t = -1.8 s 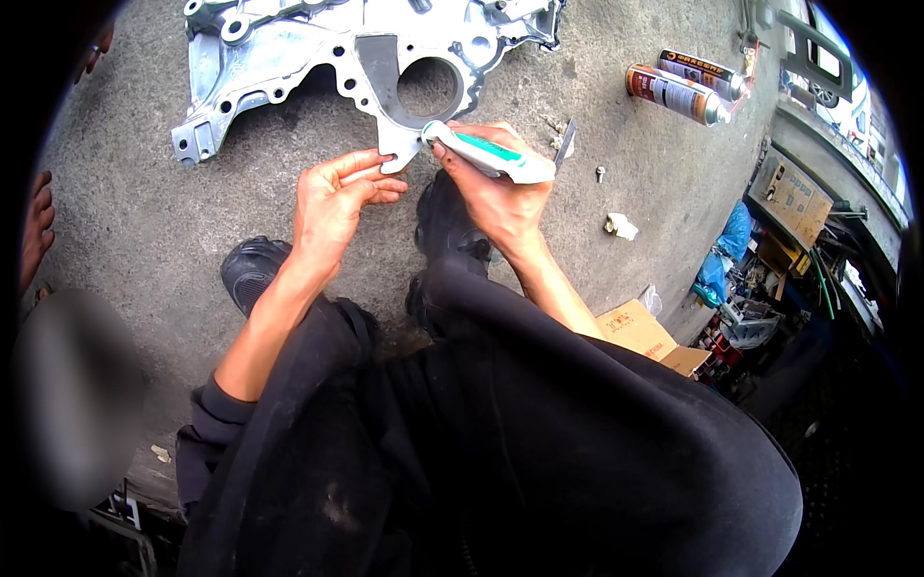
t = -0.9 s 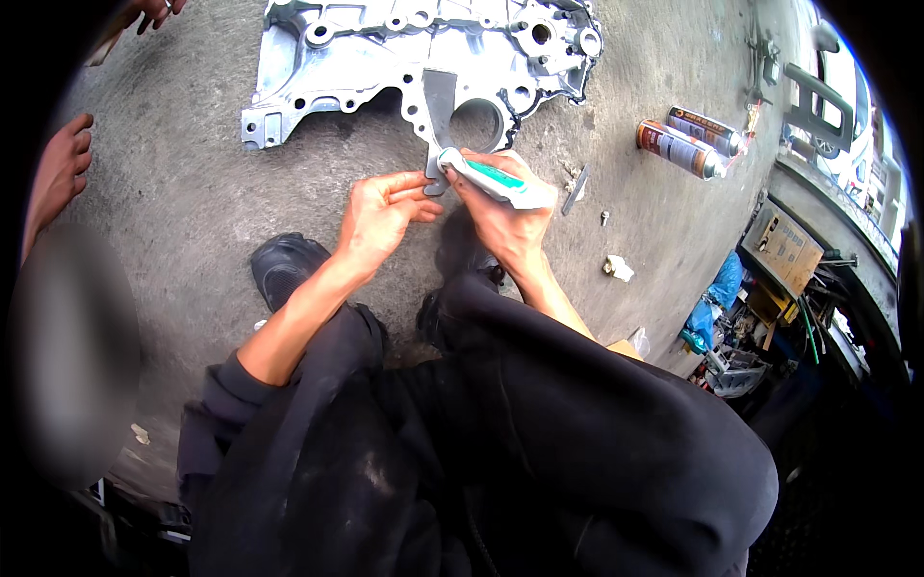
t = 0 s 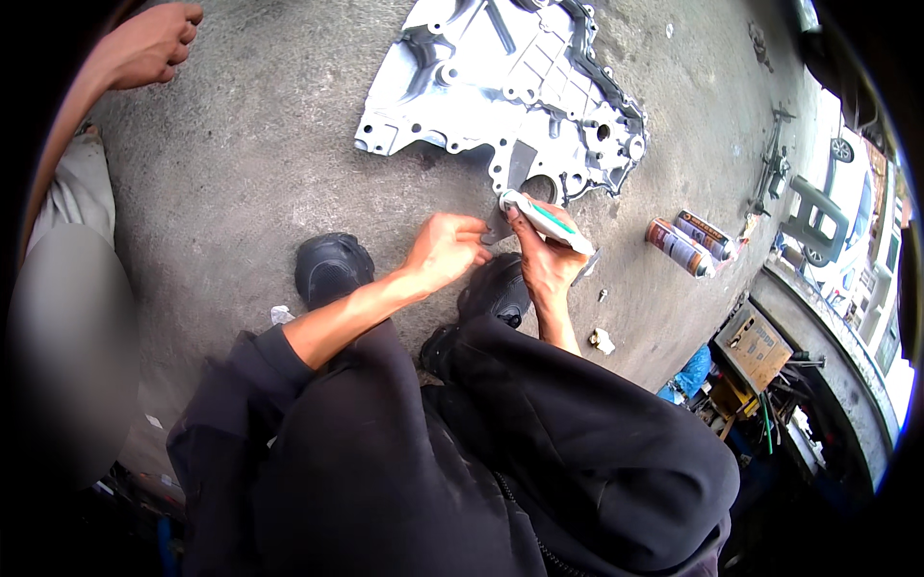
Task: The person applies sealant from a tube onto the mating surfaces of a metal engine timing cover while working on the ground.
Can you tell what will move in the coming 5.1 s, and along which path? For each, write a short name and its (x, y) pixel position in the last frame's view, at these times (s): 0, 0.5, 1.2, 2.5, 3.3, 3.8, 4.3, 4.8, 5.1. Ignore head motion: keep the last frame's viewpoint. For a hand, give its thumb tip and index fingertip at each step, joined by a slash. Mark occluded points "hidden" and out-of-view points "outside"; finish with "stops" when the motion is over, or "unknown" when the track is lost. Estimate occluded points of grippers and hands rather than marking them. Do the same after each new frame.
white and green sealant tube: (547, 222) (554, 213) (561, 195) (569, 158) (584, 160) (589, 167) (593, 179) (586, 187) (584, 193)
right hand: (514, 212)/(526, 199) (523, 202)/(535, 193) (523, 184)/(540, 175) (532, 150)/(549, 142) (548, 148)/(564, 143) (554, 155)/(571, 151) (557, 165)/(574, 159) (553, 173)/(568, 167) (553, 179)/(567, 173)

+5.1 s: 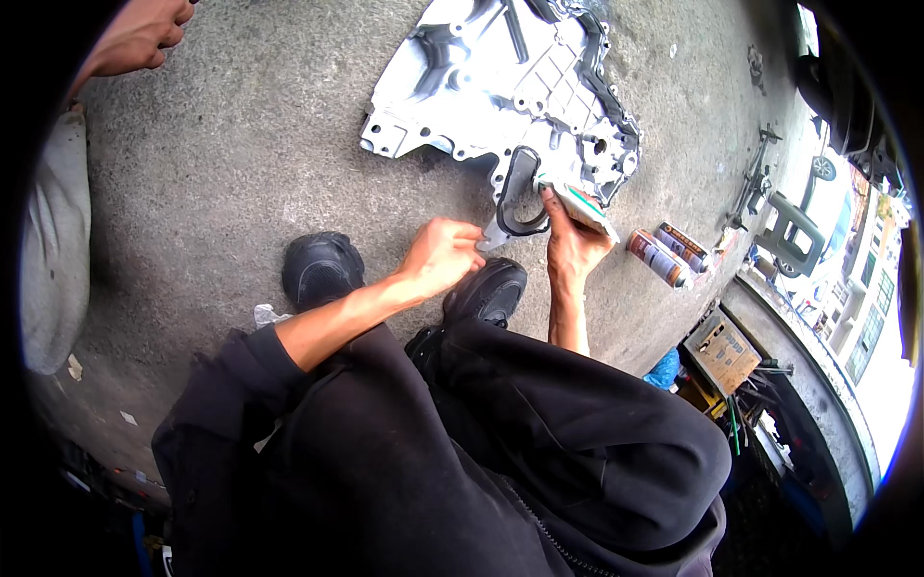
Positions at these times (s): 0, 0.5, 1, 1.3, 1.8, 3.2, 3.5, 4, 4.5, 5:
white and green sealant tube: (579, 206) (582, 209) (589, 213) (592, 217) (596, 220) (657, 264) (635, 270) (588, 240) (591, 257) (608, 270)
silver metal engine timing cover: (511, 101) (510, 101) (510, 99) (509, 99) (512, 98) (510, 102) (525, 103) (525, 103) (525, 110) (540, 132)
left hand: (462, 253)/(479, 233) (459, 253)/(477, 233) (460, 253)/(478, 234) (461, 252)/(478, 234) (460, 251)/(477, 234) (461, 250)/(473, 232) (419, 226)/(425, 204) (309, 84)/(312, 89) (337, 68)/(346, 78) (356, 139)/(363, 141)
right hand: (550, 191)/(564, 185) (552, 194)/(567, 189) (561, 197)/(575, 194) (564, 199)/(579, 197) (569, 201)/(583, 199) (649, 260)/(649, 245) (637, 265)/(632, 256) (587, 233)/(582, 227) (588, 248)/(582, 238) (609, 264)/(602, 252)

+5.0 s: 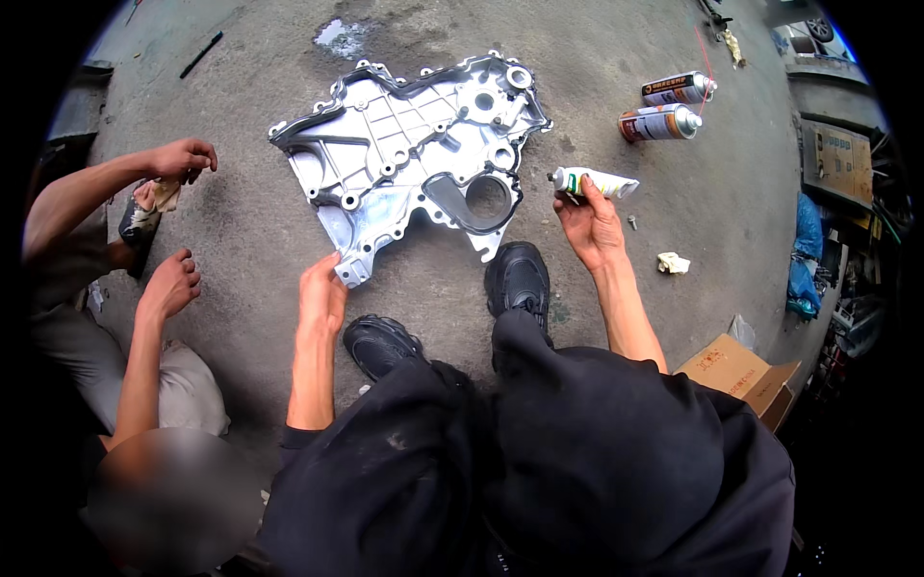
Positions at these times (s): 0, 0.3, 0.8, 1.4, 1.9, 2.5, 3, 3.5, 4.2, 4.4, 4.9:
white and green sealant tube: (593, 183) (600, 204) (576, 215) (530, 202) (511, 134) (506, 127) (503, 127) (501, 134) (503, 148) (504, 152) (505, 158)
silver metal engine timing cover: (411, 153) (428, 142) (433, 131) (418, 132) (422, 136) (426, 142) stops
left hand: (335, 255)/(345, 250) (375, 247)/(381, 242) (420, 227)/(433, 225) (423, 228)/(438, 228) (438, 247)/(453, 241) (444, 248)/(457, 241) stops
right hand: (585, 178)/(576, 173) (594, 198)/(587, 193) (558, 209)/(561, 201) (509, 201)/(516, 190) (481, 139)/(498, 129) (479, 131)/(493, 123) (473, 134)/(489, 127) (474, 141)/(485, 133) (477, 152)/(488, 145) (478, 156)/(488, 147) (479, 162)/(490, 153)

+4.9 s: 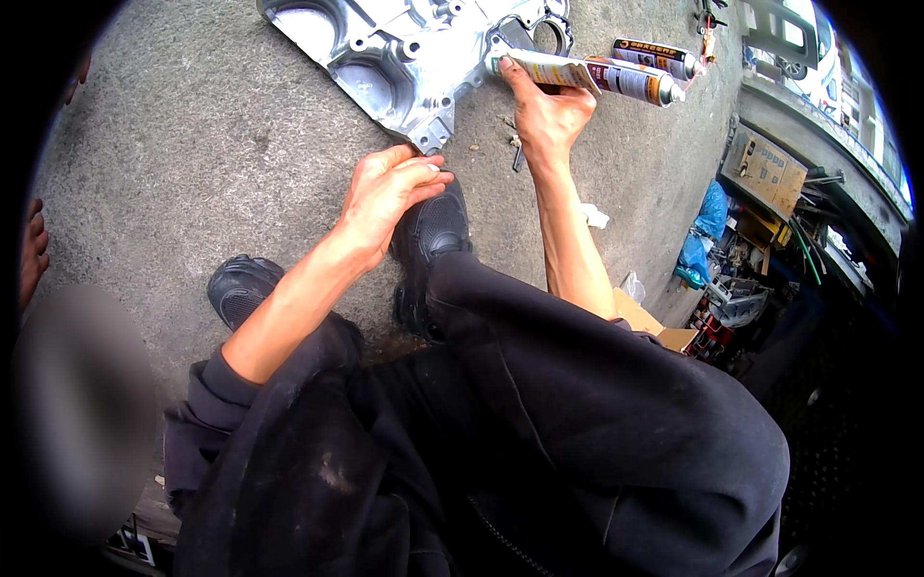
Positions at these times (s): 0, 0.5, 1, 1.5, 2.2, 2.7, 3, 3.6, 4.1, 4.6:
white and green sealant tube: (544, 69) (541, 76) (533, 79) (525, 85) (513, 95) (510, 97) (511, 99) (514, 110) (506, 115) (498, 118)
left hand: (436, 163)/(439, 157) (434, 161)/(438, 155) (434, 162)/(439, 156) (435, 163)/(441, 157) (435, 164)/(440, 159) (435, 166)/(440, 161) (435, 166)/(439, 164) (436, 166)/(440, 158) (435, 167)/(441, 159) (429, 184)/(434, 155)
right hand: (509, 62)/(522, 57) (506, 69)/(521, 64) (496, 74)/(511, 69) (485, 81)/(499, 75) (473, 92)/(491, 83) (470, 95)/(485, 87) (473, 95)/(487, 88) (479, 104)/(490, 100) (469, 112)/(483, 106) (459, 115)/(474, 106)

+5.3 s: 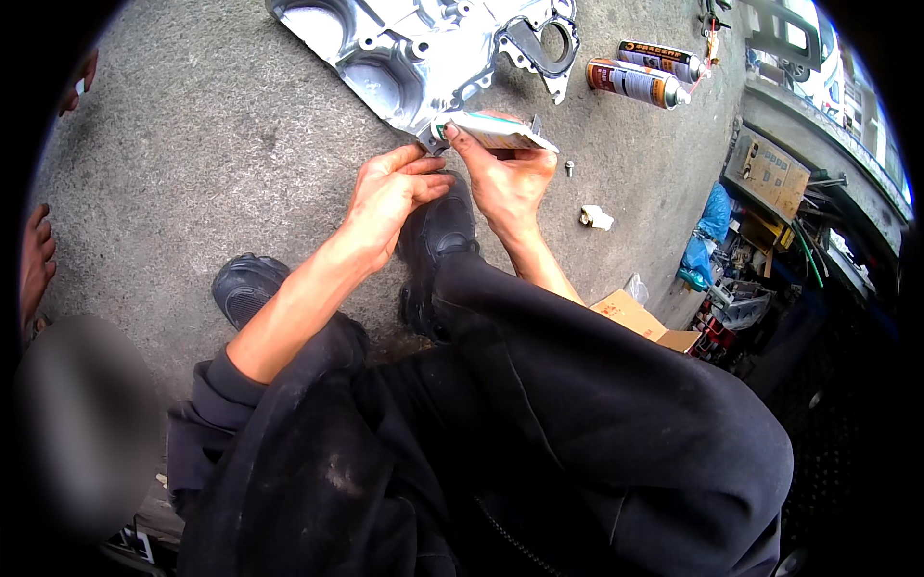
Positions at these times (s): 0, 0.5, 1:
white and green sealant tube: (494, 131) (495, 141) (492, 154)
right hand: (455, 130)/(469, 118) (460, 138)/(475, 126) (458, 153)/(471, 140)

